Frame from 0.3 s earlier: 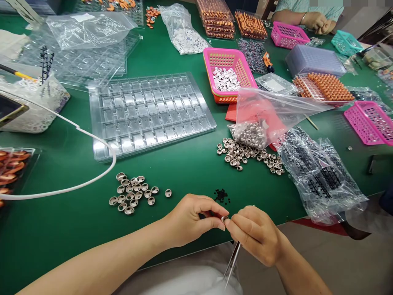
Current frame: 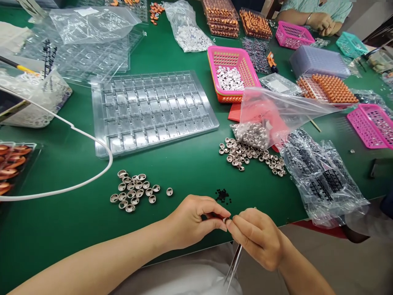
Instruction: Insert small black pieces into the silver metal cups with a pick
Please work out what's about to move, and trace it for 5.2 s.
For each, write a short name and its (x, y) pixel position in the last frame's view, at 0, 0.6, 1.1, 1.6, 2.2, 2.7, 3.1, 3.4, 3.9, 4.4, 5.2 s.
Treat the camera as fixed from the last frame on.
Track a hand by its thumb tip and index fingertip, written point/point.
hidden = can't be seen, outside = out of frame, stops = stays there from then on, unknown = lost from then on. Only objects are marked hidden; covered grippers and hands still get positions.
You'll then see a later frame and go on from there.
metal tweezers: (235, 260) (234, 261) (246, 250) (286, 227) (282, 228) (260, 253) (242, 260) (242, 264) (248, 263) (243, 256) (253, 255)
silver metal cup: (225, 220) (225, 220) (224, 211) (225, 211) (226, 214) (226, 215) (225, 222) (226, 224) (226, 225) (224, 217) (227, 216)
left hand: (227, 224)/(232, 222) (227, 224)/(231, 222) (227, 220)/(228, 210) (228, 222)/(226, 209) (229, 223)/(227, 215) (229, 224)/(228, 218) (227, 228)/(230, 221) (228, 229)/(232, 224) (228, 226)/(232, 228) (227, 221)/(229, 219) (229, 224)/(230, 217)
right hand: (246, 241)/(224, 228) (242, 237)/(224, 228) (236, 219)/(234, 217) (256, 202)/(258, 202) (255, 203)/(256, 203) (237, 220)/(237, 220) (234, 229)/(226, 227) (235, 233)/(226, 228) (235, 236)/(224, 230) (232, 221)/(227, 225) (234, 221)/(232, 217)

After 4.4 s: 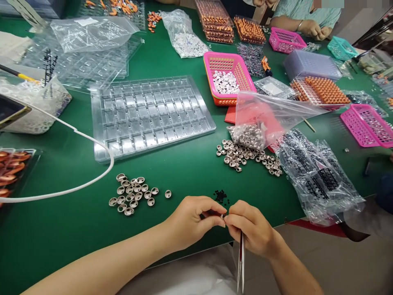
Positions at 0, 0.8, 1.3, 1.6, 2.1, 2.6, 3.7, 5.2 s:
metal tweezers: (241, 256) (251, 254) (253, 249) (254, 245) (252, 241) (270, 200) (258, 199) (271, 210)
silver metal cup: (222, 217) (225, 216) (225, 216) (224, 212) (224, 210) (170, 181) hidden (164, 185)
silver metal cup: hidden hidden hidden hidden hidden hidden (219, 152) (217, 200)
left hand: (225, 221)/(227, 219) (227, 224)/(228, 217) (229, 226)/(225, 223) (231, 219)/(223, 221) (231, 216)/(222, 221) (166, 184)/(169, 185) (217, 157)/(216, 155) (219, 205)/(221, 200)
right hand: (231, 221)/(225, 225) (232, 221)/(230, 217) (232, 219)/(229, 215) (230, 218)/(227, 213) (229, 215)/(225, 211) (256, 198)/(249, 189) (255, 199)/(248, 187) (267, 207)/(257, 189)

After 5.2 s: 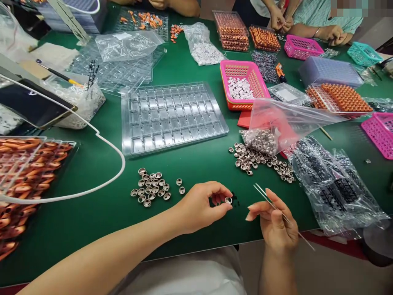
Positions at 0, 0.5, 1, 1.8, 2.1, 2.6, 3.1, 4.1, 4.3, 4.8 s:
metal tweezers: (282, 216) (283, 214) (281, 213) (278, 217) (273, 213) (269, 208) (267, 208) (265, 218) (264, 219) (263, 224)
left hand: (230, 205)/(232, 201) (231, 213)/(235, 208) (229, 211)/(237, 208) (226, 204)/(235, 199) (228, 206)/(231, 203) (229, 204)/(231, 197) (230, 208)/(226, 201) stops
right hand: (278, 211)/(269, 193) (284, 213)/(268, 197) (274, 210)/(264, 200) (257, 213)/(257, 205) (255, 209)/(254, 203) (250, 203)/(248, 200) (249, 204)/(247, 201) (244, 213)/(246, 209) (242, 214)/(243, 210) (241, 216)/(241, 211)

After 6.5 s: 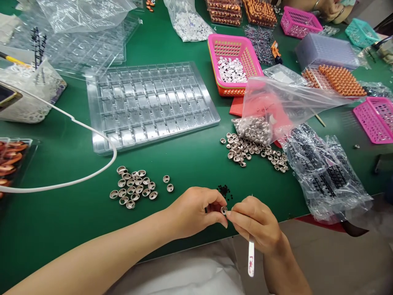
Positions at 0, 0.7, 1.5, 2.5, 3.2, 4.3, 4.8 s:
metal tweezers: (252, 243) (251, 244) (247, 248) (245, 247) (247, 249) (242, 242) (251, 244)
left hand: (228, 224)/(223, 212) (226, 215)/(231, 213) (228, 216)/(231, 215) (226, 215)/(231, 215) (227, 215)/(231, 215) (226, 214)/(232, 214) (228, 219)/(231, 214)
right hand: (234, 218)/(227, 216) (236, 218)/(229, 218) (243, 229)/(229, 221) (247, 235)/(228, 222) (247, 236)/(228, 222) (241, 229)/(225, 218) (241, 223)/(232, 216)

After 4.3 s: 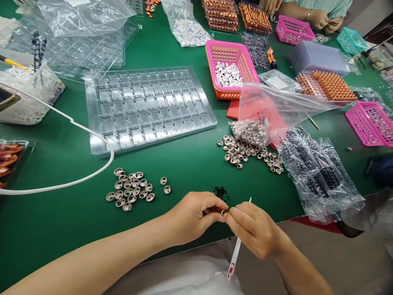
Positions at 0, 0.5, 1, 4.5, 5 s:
metal tweezers: (238, 243) (247, 245) (244, 243) hidden hidden
right hand: (237, 230)/(222, 220) (238, 224)/(228, 217) (234, 221)/(225, 218) unknown

